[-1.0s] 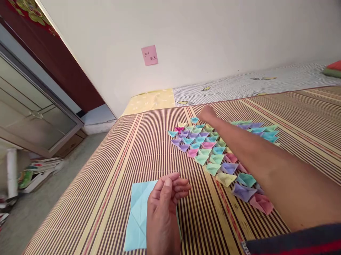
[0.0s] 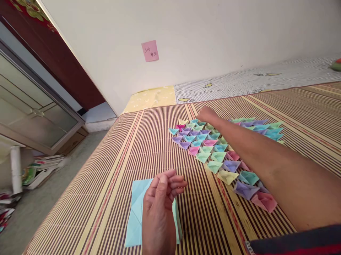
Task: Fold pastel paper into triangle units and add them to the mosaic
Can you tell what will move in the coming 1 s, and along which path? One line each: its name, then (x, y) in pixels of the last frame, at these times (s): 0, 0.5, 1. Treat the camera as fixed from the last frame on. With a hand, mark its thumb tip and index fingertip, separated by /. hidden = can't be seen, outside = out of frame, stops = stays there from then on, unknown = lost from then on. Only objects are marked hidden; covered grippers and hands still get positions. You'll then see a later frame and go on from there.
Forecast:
left hand: (166, 174)/(173, 172) (125, 178)/(133, 173) (133, 175)/(141, 171)

